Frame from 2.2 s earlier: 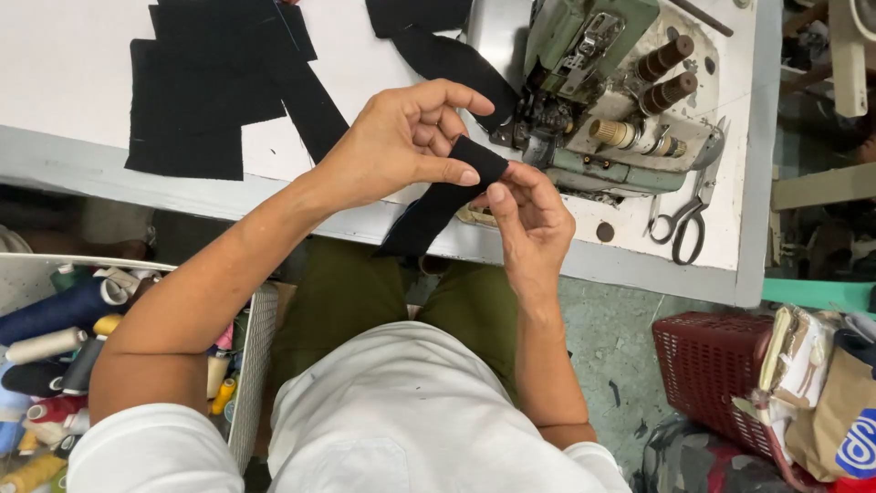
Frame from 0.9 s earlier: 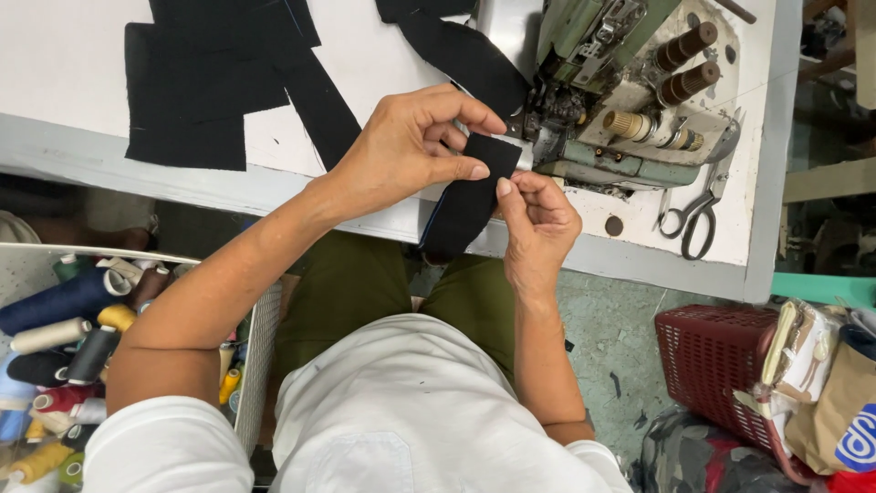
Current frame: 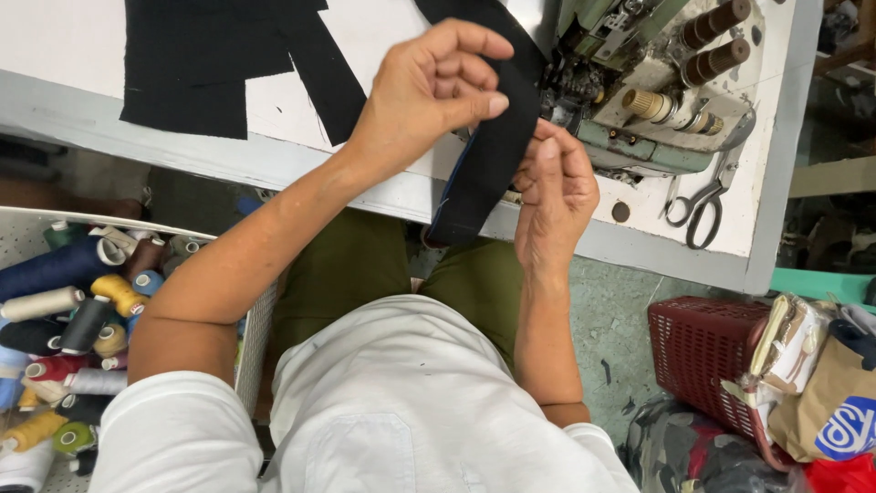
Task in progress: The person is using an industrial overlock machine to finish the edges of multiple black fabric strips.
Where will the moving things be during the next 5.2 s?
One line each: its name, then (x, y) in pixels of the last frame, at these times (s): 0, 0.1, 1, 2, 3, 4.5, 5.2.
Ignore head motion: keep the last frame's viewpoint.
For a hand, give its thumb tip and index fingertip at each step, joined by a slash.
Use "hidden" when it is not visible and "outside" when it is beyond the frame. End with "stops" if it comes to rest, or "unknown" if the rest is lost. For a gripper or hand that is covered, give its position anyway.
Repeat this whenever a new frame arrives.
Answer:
black fabric strip: (482, 167) (474, 162) (473, 161) (479, 176) (476, 189) (514, 163) (516, 171)
left hand: (508, 103)/(508, 58) (502, 77)/(494, 37) (488, 85)/(486, 54) (495, 119)/(501, 96) (491, 129)/(511, 124) (519, 114)/(523, 103) (519, 112)/(525, 100)
right hand: (550, 145)/(539, 127) (505, 159)/(529, 126) (492, 164)/(523, 131) (534, 148)/(546, 125) (506, 158)/(516, 137) (512, 174)/(518, 157) (496, 208)/(495, 196)

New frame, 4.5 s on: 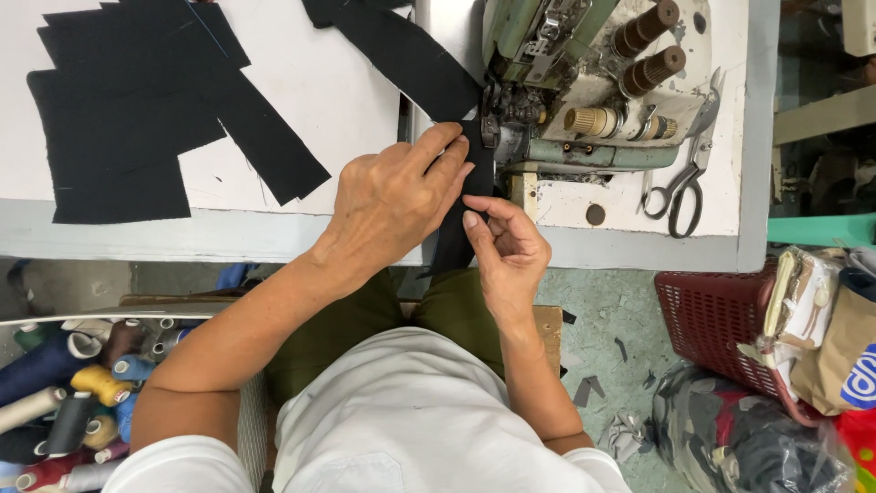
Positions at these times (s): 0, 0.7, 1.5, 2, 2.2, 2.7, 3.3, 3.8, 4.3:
black fabric strip: (463, 205) (468, 211) (463, 235) (466, 225) (464, 222) (465, 142) (460, 123) (456, 79) (439, 34)
left hand: (456, 159)/(458, 146) (456, 156)/(461, 142) (465, 180)/(475, 169) (463, 176)/(476, 167) (462, 177)/(476, 166) (465, 180)/(481, 167) (455, 201)/(473, 188) (444, 191)/(462, 178) (440, 148)/(464, 133)
right hand: (466, 213)/(468, 195) (457, 247)/(455, 234) (452, 270)/(443, 274) (453, 260)/(445, 266) (456, 259)/(448, 265) (462, 246)/(449, 255) (465, 223)/(451, 230) (463, 203)/(445, 204) (463, 206)/(445, 205)

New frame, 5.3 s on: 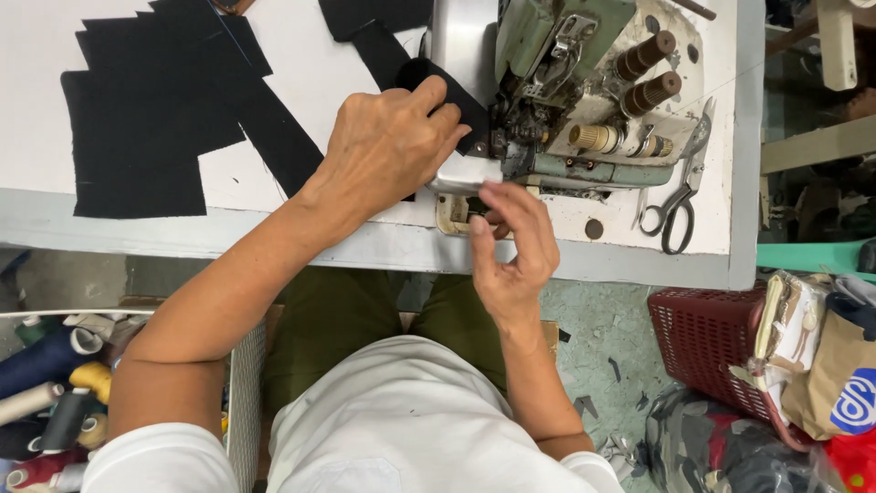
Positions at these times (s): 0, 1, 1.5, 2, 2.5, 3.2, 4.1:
black fabric strip: (441, 89) (470, 156) (479, 162) (476, 159) (436, 138) (432, 129) (442, 102)
left hand: (466, 122)/(425, 138) (465, 146)/(464, 152) (475, 143)/(476, 136) (477, 146)/(475, 139) (470, 168)/(477, 160) (466, 158)/(473, 153) unknown
right hand: (479, 216)/(481, 195) (474, 200)/(478, 182) (478, 201)/(481, 180) (477, 205)/(481, 181) (476, 204)/(481, 180) (471, 201)/(478, 173) (702, 323)/(693, 300)

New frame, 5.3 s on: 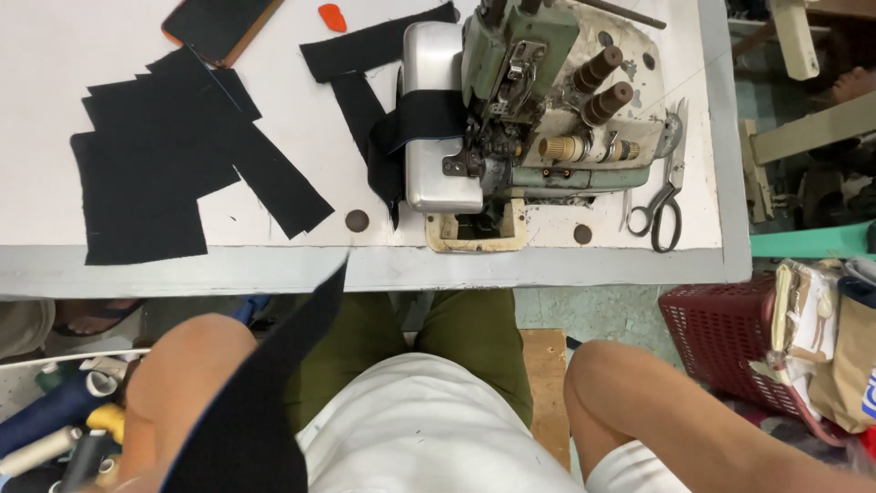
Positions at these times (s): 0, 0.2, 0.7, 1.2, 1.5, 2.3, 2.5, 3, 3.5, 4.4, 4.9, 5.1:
black fabric strip: (246, 411) (359, 262) (446, 169) (418, 188) (393, 185) (358, 187) (352, 183) (349, 179) (345, 178) (360, 175) (397, 147) (395, 146)
left hand: (229, 360)/(285, 316) (400, 290)/(424, 249) (423, 123)/(438, 63) (408, 228)/(418, 151) (367, 203)/(373, 154) (436, 199)/(457, 185) (445, 195)/(461, 182) (444, 178)/(459, 168) (445, 172)/(460, 161) (443, 180)/(464, 175) (436, 143)/(460, 122) (438, 136)/(442, 117)

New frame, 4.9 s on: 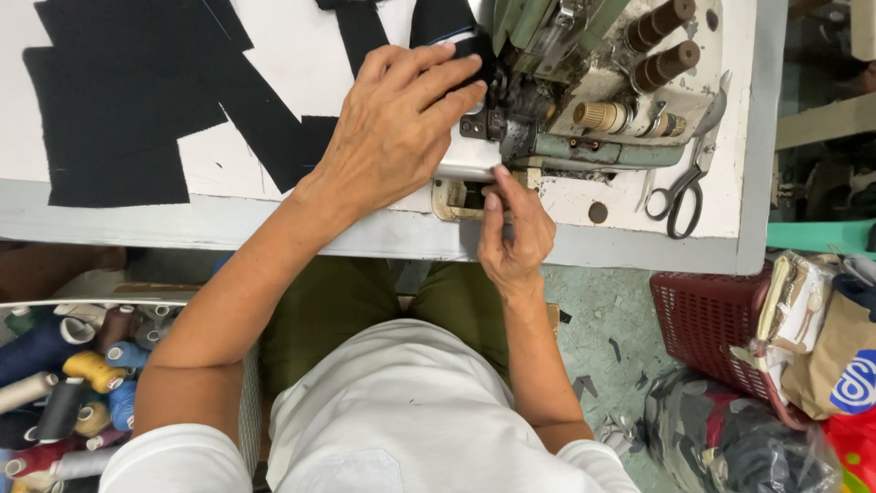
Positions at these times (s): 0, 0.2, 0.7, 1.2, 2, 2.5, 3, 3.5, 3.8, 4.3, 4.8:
black fabric strip: (404, 107) (402, 106) (454, 165) (465, 201) (468, 203) (470, 211) (474, 191) (470, 136) (469, 123) (468, 97) (467, 68)
left hand: (450, 108)/(480, 86) (452, 100)/(459, 78) (479, 121)/(446, 130) (480, 148)/(472, 128) (482, 151)/(480, 124) (478, 182)/(492, 173) (477, 183)/(496, 168) (476, 177)/(494, 165) stops
right hand: (493, 197)/(502, 173) (494, 208)/(497, 185) (436, 205)/(453, 212) (478, 211)/(490, 210) (475, 208)/(476, 228) (474, 218)/(471, 232) (472, 221)/(469, 234) (470, 221)/(469, 235) (470, 221)/(469, 236) (470, 219)/(469, 235) (467, 220)/(460, 235)

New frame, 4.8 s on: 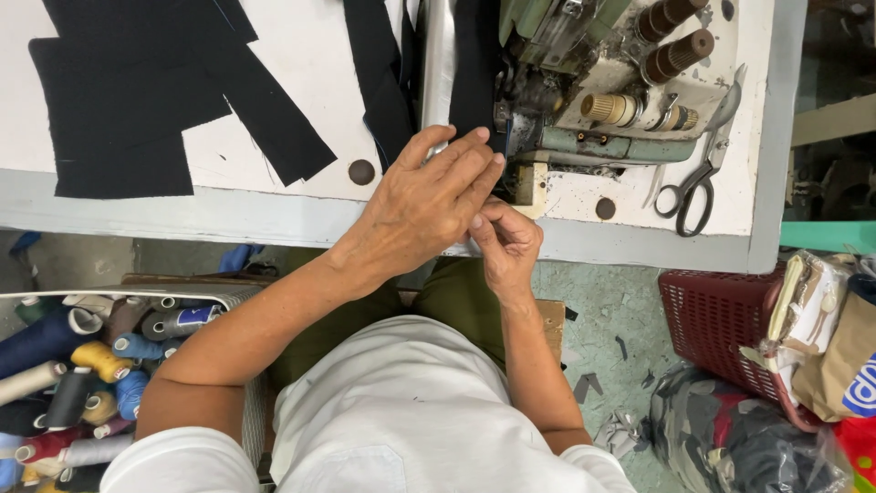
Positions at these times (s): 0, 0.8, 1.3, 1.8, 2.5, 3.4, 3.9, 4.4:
black fabric strip: (474, 62) outside stops
black fabric strip: (256, 86) (256, 86) (256, 86) (256, 86) (228, 65) (359, 148) (413, 113) (431, 120)
left hand: (483, 173)/(497, 159) (471, 212)/(499, 181) (546, 458)/(529, 404) outside outside (352, 122)/(340, 52) (323, 20)/(298, 7) (322, 39)/(302, 19)
right hand: (473, 216)/(465, 231) (485, 217)/(483, 210) (471, 206)/(462, 219) (472, 216)/(465, 225) (472, 215)/(466, 226) (399, 247)/(432, 168) (485, 206)/(481, 201) (528, 198)/(541, 169)

